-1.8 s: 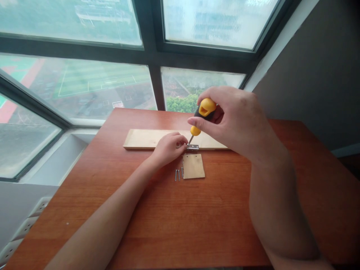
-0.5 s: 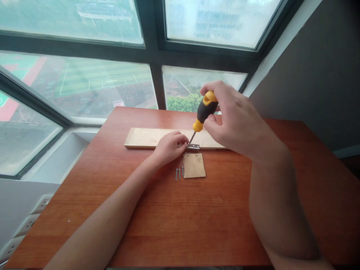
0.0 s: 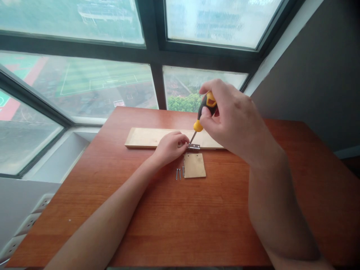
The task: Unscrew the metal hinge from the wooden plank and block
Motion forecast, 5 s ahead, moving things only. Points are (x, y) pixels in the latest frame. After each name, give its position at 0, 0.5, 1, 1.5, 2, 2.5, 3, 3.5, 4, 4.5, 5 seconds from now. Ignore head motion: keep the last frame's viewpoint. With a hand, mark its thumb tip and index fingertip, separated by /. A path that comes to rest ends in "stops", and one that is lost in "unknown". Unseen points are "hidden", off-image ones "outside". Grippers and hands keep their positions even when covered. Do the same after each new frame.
yellow and black screwdriver: (202, 117) (200, 117) (199, 116) (201, 116) (198, 115) (200, 116) (199, 114) (212, 109) (215, 113) (227, 172) (215, 173)
metal hinge: (194, 147) (194, 147) (194, 147) (194, 147) (194, 147) (194, 147) (194, 147) (192, 143) (190, 148) (188, 149) (188, 152)
right hand: (207, 108)/(198, 97) (207, 111)/(193, 101) (200, 107)/(193, 94) (201, 107)/(195, 94) (203, 108)/(191, 89) (202, 112)/(191, 90) (211, 108)/(189, 97) (218, 101)/(201, 87) (222, 103)/(203, 83) (198, 150)/(195, 144) (195, 151)/(193, 151)

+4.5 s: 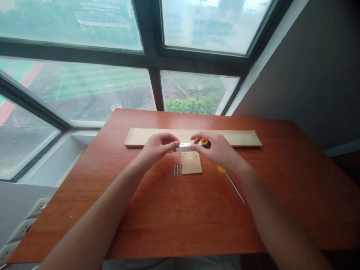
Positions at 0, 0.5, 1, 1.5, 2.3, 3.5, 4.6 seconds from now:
yellow and black screwdriver: (220, 167) (210, 168) (211, 168) (210, 176) (211, 177) (212, 176) (214, 164)
metal hinge: (184, 147) (185, 150) (185, 150) (181, 162) (160, 172) (162, 171) (158, 170)
left hand: (181, 144)/(179, 145) (183, 146)/(182, 148) (181, 145)/(181, 144) (179, 148)/(177, 149) (172, 155)/(174, 156) (159, 176)/(163, 169) (168, 154)/(168, 154)
right hand: (194, 147)/(190, 142) (191, 149)/(189, 149) (192, 149)/(191, 150) (187, 158)/(184, 158) (188, 159)/(182, 158) (189, 158)/(184, 157) (207, 137)/(203, 129)

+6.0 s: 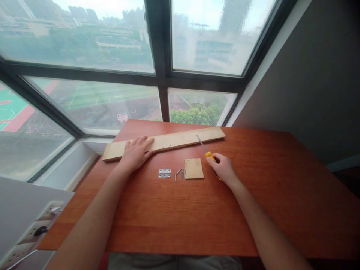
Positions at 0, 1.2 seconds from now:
yellow and black screwdriver: (210, 156) (191, 167)
long wooden plank: (168, 142) (159, 143)
small wooden block: (193, 169) (168, 164)
left hand: (154, 149)/(153, 140) (170, 172)/(171, 156)
right hand: (207, 159)/(207, 156) (188, 170)/(190, 166)

